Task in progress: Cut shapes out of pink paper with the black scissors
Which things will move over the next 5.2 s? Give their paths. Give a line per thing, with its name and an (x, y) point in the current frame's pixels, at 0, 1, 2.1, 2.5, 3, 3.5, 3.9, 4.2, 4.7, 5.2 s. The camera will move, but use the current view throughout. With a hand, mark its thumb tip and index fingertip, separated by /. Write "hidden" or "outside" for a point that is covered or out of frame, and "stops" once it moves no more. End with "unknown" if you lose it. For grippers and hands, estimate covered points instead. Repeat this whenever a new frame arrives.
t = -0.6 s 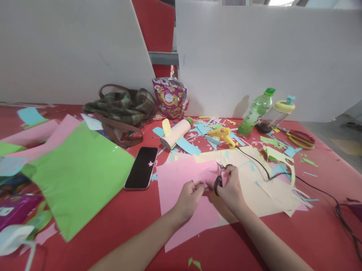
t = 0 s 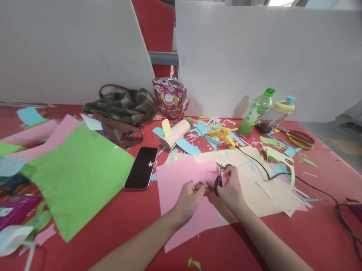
black-handled scissors: (221, 176) (216, 183) (208, 190) (207, 189) (207, 189) (206, 191) (205, 193) (203, 194) (211, 185) (209, 184)
small piece of pink paper: (206, 176) (195, 162) (203, 165) (203, 165) (203, 165) (200, 164) (198, 167) (199, 171) (207, 167) (203, 167)
left hand: (209, 186)/(212, 193) (190, 169)/(195, 169) (199, 174)/(202, 176) (199, 176)/(202, 179) (199, 176)/(201, 177) (198, 173)/(199, 175) (193, 176)/(193, 171) (192, 176)/(192, 166) (200, 171)/(202, 158) (195, 170)/(200, 158)
right hand: (211, 181)/(225, 176) (214, 189)/(219, 188) (204, 192)/(207, 193) (204, 192)/(205, 193) (203, 193)/(208, 196) (201, 196)/(212, 197) (199, 202)/(211, 200) (203, 202)/(209, 201) (216, 192)/(210, 196) (224, 182)/(212, 193)

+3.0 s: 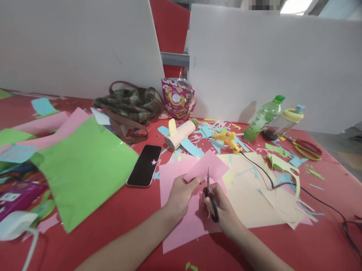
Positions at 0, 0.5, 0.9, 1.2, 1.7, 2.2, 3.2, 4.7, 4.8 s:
black-handled scissors: (210, 192) (209, 194) (207, 197) (206, 197) (215, 189) (212, 187) (212, 190) (209, 205) (210, 205)
small piece of pink paper: (208, 168) (205, 167) (202, 169) (203, 173) (211, 170) (207, 170) (206, 172) (193, 186) (193, 186)
left hand: (203, 178)/(204, 180) (202, 176)/(203, 178) (197, 178)/(197, 173) (196, 178)/(196, 167) (204, 174)/(206, 160) (199, 172)/(205, 160) (198, 176)/(208, 165) (182, 190)/(199, 186) (184, 192)/(200, 188)
right hand: (206, 196)/(211, 200) (203, 199)/(214, 202) (201, 205)/(214, 204) (206, 205)/(211, 205) (220, 196)/(213, 199) (228, 187)/(215, 197) (222, 201)/(215, 202) (209, 220)/(224, 209) (209, 221)/(224, 209)

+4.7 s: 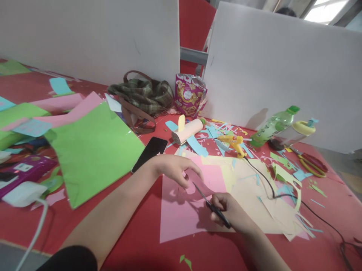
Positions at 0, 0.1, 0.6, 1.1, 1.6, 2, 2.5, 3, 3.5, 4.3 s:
black-handled scissors: (210, 204) (210, 204) (212, 209) (211, 209) (222, 189) (230, 180) (230, 181) (233, 184) (232, 183) (228, 185)
small piece of pink paper: (197, 183) (197, 183) (195, 192) (193, 194) (204, 163) (205, 164) (207, 171) (218, 185) stops
left hand: (187, 185)/(203, 184) (188, 188)/(203, 186) (190, 197)/(205, 198) (186, 197)/(205, 202) (203, 170)/(210, 160) (204, 167)/(208, 163) (207, 173)/(207, 173) (219, 186)/(217, 187) (214, 186)/(214, 193) (218, 188)/(215, 193)
right hand: (209, 218)/(224, 210) (209, 219)/(223, 210) (210, 223)/(226, 211) (211, 222)/(227, 210) (224, 193)/(229, 199) (230, 182)/(230, 192) (225, 185)/(229, 192) (221, 188)/(233, 190) stops

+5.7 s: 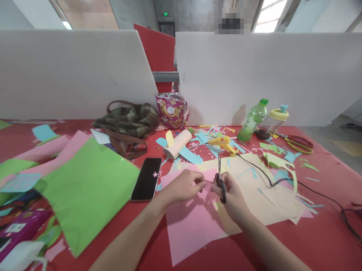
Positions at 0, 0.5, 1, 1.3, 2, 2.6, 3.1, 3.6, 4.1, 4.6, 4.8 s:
black-handled scissors: (219, 181) (208, 189) (208, 189) (207, 190) (206, 193) stops
small piece of pink paper: (208, 185) (196, 167) (199, 170) (200, 172) (198, 173) (196, 176) stops
left hand: (206, 182)/(204, 191) (193, 165)/(193, 174) (195, 170)/(197, 180) (197, 171)/(197, 181) (196, 172)/(195, 183) (194, 177)/(192, 186) (194, 176)/(190, 185) (193, 177)/(190, 187) (194, 178)/(190, 189) (196, 179)/(191, 188) (197, 178)/(193, 187)
right hand: (213, 185)/(223, 186) (208, 198)/(210, 196) (211, 199)/(211, 198) (210, 201)/(211, 200) (208, 201)/(211, 201) (209, 204)/(210, 203) (210, 205)/(209, 203) (210, 207)/(210, 203) (209, 208)/(210, 203) (210, 207)/(211, 203) (209, 204)/(211, 202)

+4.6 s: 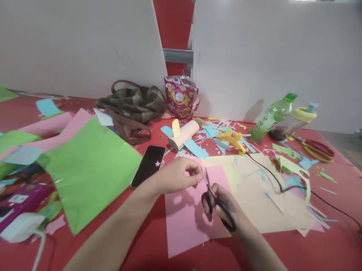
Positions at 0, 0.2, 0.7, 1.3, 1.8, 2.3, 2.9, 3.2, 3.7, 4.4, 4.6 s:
black-handled scissors: (210, 193) (211, 192) (213, 191) (216, 189) (217, 189) (216, 189) (225, 183) (229, 184) (228, 184) (223, 184) (215, 187)
small piece of pink paper: (204, 175) (205, 174) (207, 176) (214, 177) (215, 176) (215, 176) (213, 181) (213, 194) (213, 191) (210, 176) (202, 165)
left hand: (203, 176)/(197, 186) (204, 175)/(199, 185) (207, 175)/(202, 185) (213, 176)/(209, 186) (216, 173)/(210, 186) (213, 174)/(209, 186) (209, 181)/(203, 188) (209, 198)/(205, 204) (209, 190)/(206, 198) (209, 176)/(203, 187) (203, 168)/(197, 179)
right hand: (217, 210)/(217, 203) (216, 207)/(216, 202) (218, 205)/(216, 202) (224, 200)/(220, 200) (220, 199)/(219, 200) (219, 198)/(220, 199) (225, 187)/(226, 190) (216, 194)/(227, 188) (215, 193)/(227, 187) (217, 194)/(224, 190) (222, 203)/(218, 196)

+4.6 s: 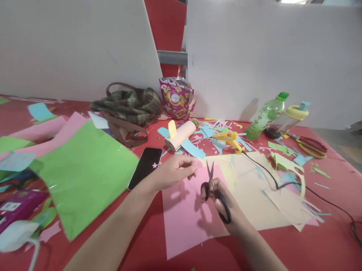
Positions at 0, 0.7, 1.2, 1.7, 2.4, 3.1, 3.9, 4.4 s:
black-handled scissors: (211, 187) (208, 191) (208, 192) (208, 193) (206, 195) (206, 195) (208, 191) (211, 188)
small piece of pink paper: (198, 165) (202, 175) (202, 175) (202, 175) (199, 176) (198, 176) (203, 175) (207, 174)
left hand: (199, 168)/(193, 179) (200, 176)/(194, 187) (201, 176)/(195, 187) (201, 176)/(194, 187) (198, 179)/(191, 189) (199, 179)/(193, 189) (205, 176)/(195, 188) (209, 175)/(207, 189)
right hand: (217, 202)/(214, 195) (218, 210)/(210, 200) (218, 210)/(210, 200) (218, 211)/(210, 202) (214, 211)/(211, 204) (213, 210)/(211, 204) (214, 203)/(211, 200) (219, 200)/(214, 198)

